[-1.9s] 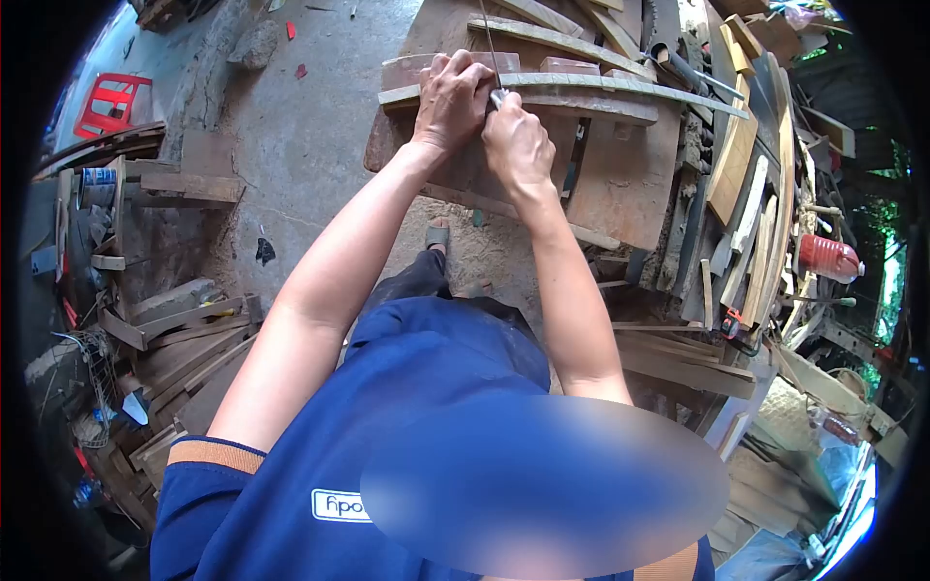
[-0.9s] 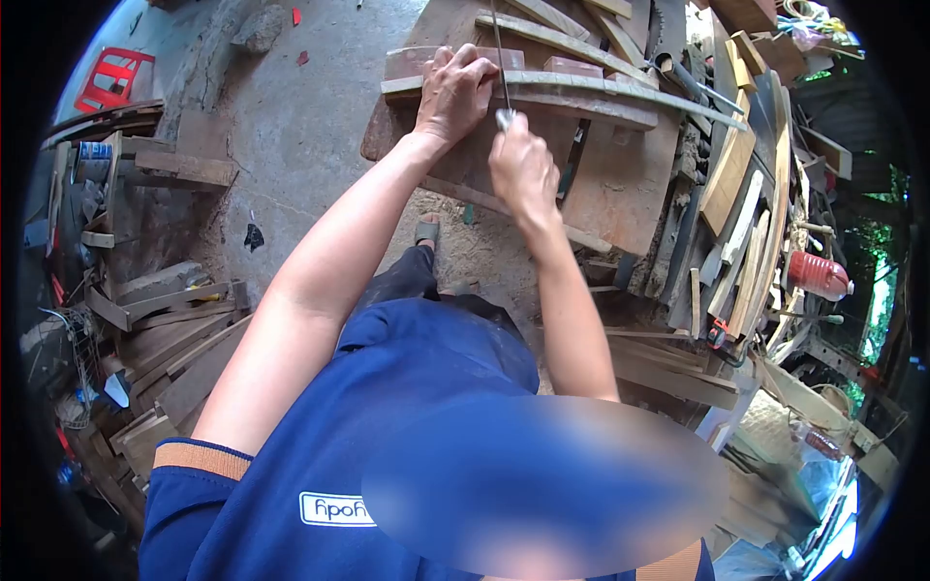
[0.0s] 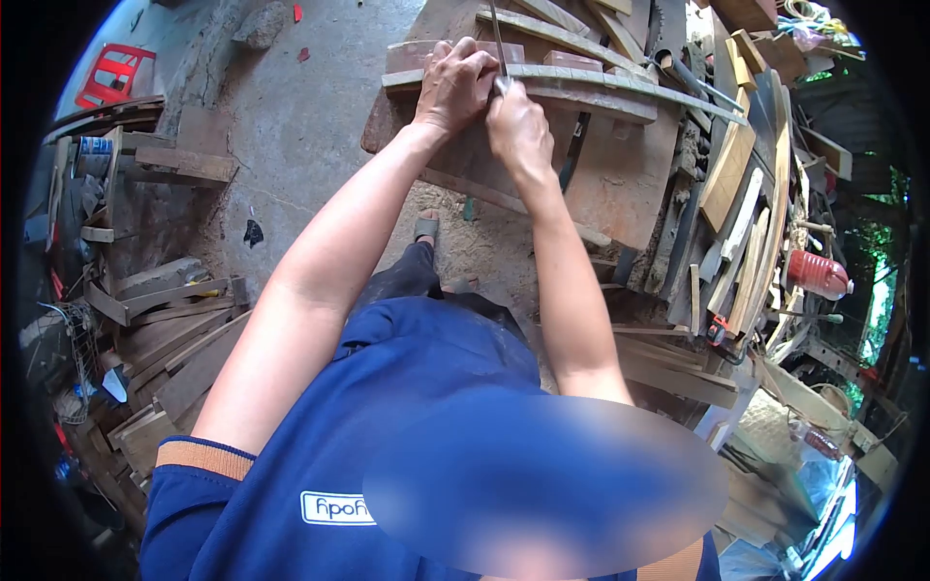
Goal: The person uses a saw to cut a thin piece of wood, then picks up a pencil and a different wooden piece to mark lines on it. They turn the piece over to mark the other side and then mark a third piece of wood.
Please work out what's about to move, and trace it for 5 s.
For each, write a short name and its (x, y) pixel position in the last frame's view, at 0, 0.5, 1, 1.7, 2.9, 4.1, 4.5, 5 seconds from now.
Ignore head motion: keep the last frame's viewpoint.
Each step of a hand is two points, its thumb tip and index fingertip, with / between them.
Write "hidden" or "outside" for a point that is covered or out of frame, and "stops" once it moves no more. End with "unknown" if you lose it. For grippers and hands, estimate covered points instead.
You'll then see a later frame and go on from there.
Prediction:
small hand saw with wrapped handle: (500, 51) (507, 83) (499, 51) (504, 66) (502, 61) (507, 81) (507, 78) (498, 47)
right hand: (503, 101)/(510, 103) (505, 123)/(514, 124) (502, 98)/(508, 104) (505, 115)/(514, 119) (503, 112)/(512, 113) (508, 124)/(517, 126) (507, 129)/(516, 129) (502, 92)/(509, 95)

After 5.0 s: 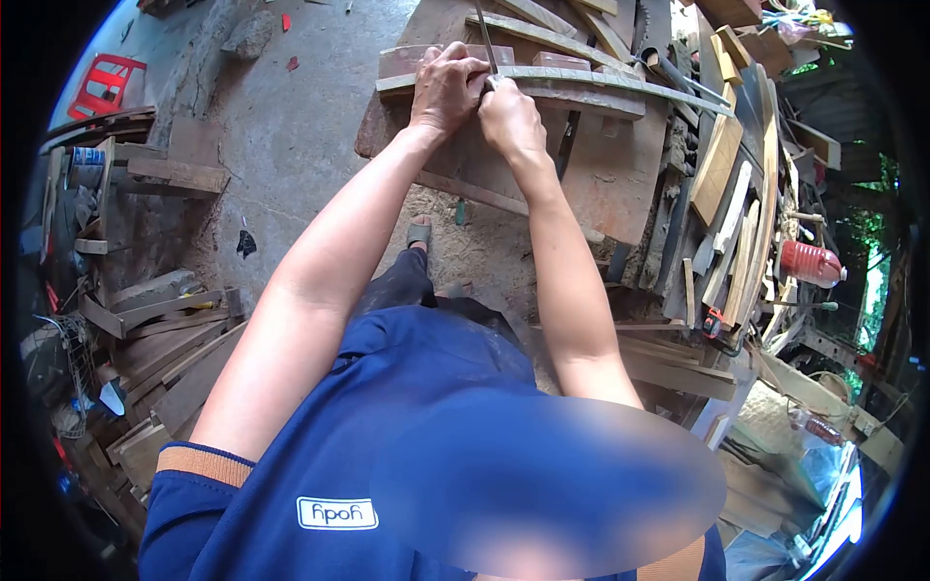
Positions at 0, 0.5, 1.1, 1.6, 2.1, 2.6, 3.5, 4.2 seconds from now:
small hand saw with wrapped handle: (488, 49) (492, 61) (491, 55) (495, 71) (502, 83) (574, 18) (494, 77) (491, 82)
left hand: (484, 76)/(486, 67) (482, 75)/(485, 64) (485, 77)/(489, 64) (485, 77)/(487, 63) (484, 76)/(489, 65) (489, 75)/(492, 64) (462, 75)/(466, 68) (475, 77)/(478, 66)
right hand: (493, 94)/(500, 97) (495, 110)/(502, 114) (496, 103)/(501, 105) (496, 121)/(503, 123) (509, 136)/(508, 141) (563, 66)/(564, 76) (500, 130)/(511, 131) (498, 135)/(507, 138)

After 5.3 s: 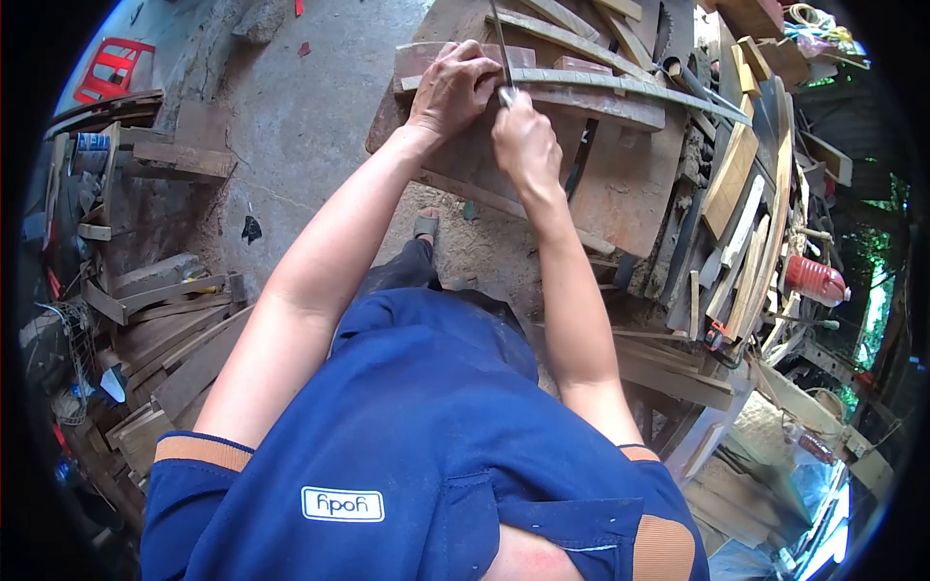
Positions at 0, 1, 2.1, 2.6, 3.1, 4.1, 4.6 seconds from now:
small hand saw with wrapped handle: (504, 61) (504, 59) (505, 63) (508, 74) (511, 92) (505, 60) (513, 94)
right hand: (507, 109)/(515, 112) (509, 106)/(515, 110) (506, 112)/(516, 113) (511, 126)/(517, 127) (513, 145)/(523, 145) (508, 115)/(518, 117) (510, 138)/(519, 136)

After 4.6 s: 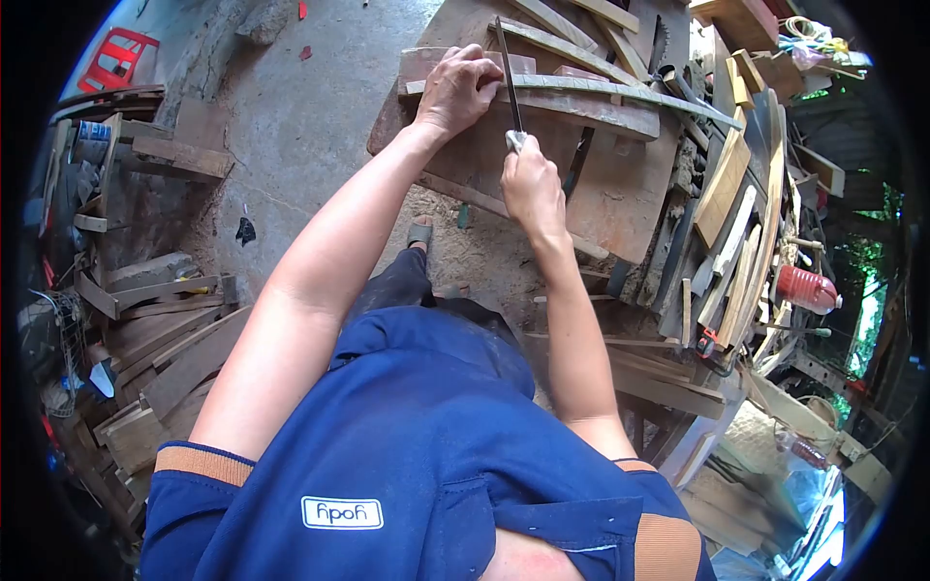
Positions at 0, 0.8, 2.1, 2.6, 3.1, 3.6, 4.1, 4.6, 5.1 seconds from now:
small hand saw with wrapped handle: (513, 100) (512, 92) (507, 64) (512, 94) (510, 73) (508, 66) (520, 111) (561, 107) (554, 114)
right hand: (509, 143)/(518, 141) (511, 143)/(520, 142) (508, 111)/(514, 115) (510, 142)/(517, 140) (509, 123)/(516, 123) (507, 116)/(514, 121) (523, 170)/(527, 167) (552, 157)/(551, 160) (549, 158)/(553, 163)

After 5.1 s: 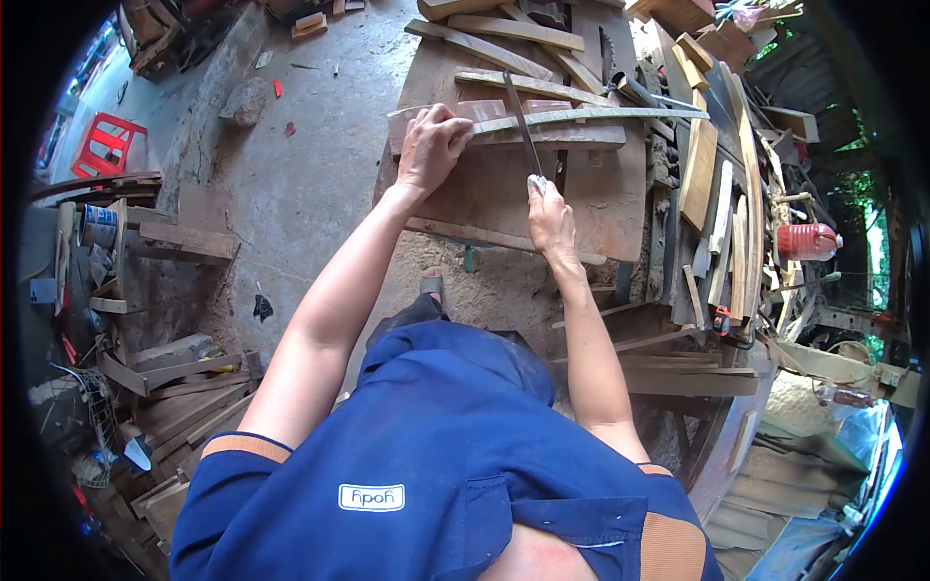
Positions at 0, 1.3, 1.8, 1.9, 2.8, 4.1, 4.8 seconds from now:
small hand saw with wrapped handle: (527, 145) (488, 143) (485, 131) (485, 131) (476, 108) (483, 125) (475, 106)
right hand: (532, 184)/(537, 189) (498, 192)/(508, 192) (492, 172)/(498, 173) (493, 176)/(501, 175) (487, 149)/(495, 153) (493, 170)/(502, 172) (486, 151)/(492, 151)

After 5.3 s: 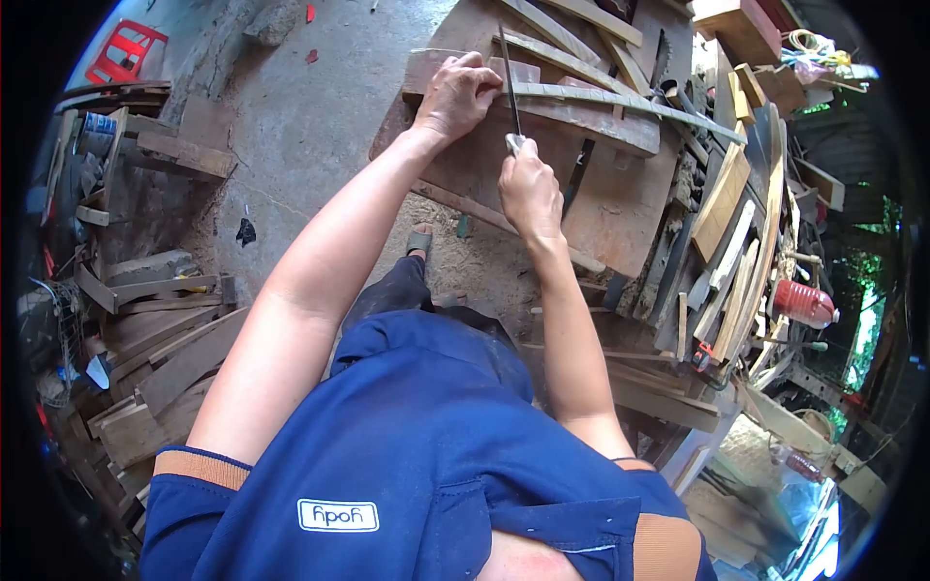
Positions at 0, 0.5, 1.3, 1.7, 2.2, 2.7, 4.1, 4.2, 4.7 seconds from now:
small hand saw with wrapped handle: (513, 105) (512, 89) (510, 81) (509, 72) (508, 68) (523, 100) (578, 81) (568, 81) (569, 86)
long thin curved wooden strip: (593, 94) (590, 92) (590, 92) (592, 91) (593, 94) (601, 97) (611, 124) (608, 124) (598, 122)
left hand: (495, 89)/(499, 78) (496, 87)/(499, 77) (495, 89)/(499, 80) (496, 88)/(500, 79) (496, 88)/(499, 81) (500, 90)/(505, 82) (497, 128)/(513, 116) (500, 128)/(510, 112) (499, 127)/(497, 116)
right hand: (511, 152)/(520, 151) (512, 137)/(520, 138) (513, 128)/(518, 129) (508, 119)/(517, 124) (508, 117)/(515, 122) (529, 164)/(518, 175) (572, 134)/(576, 131) stops

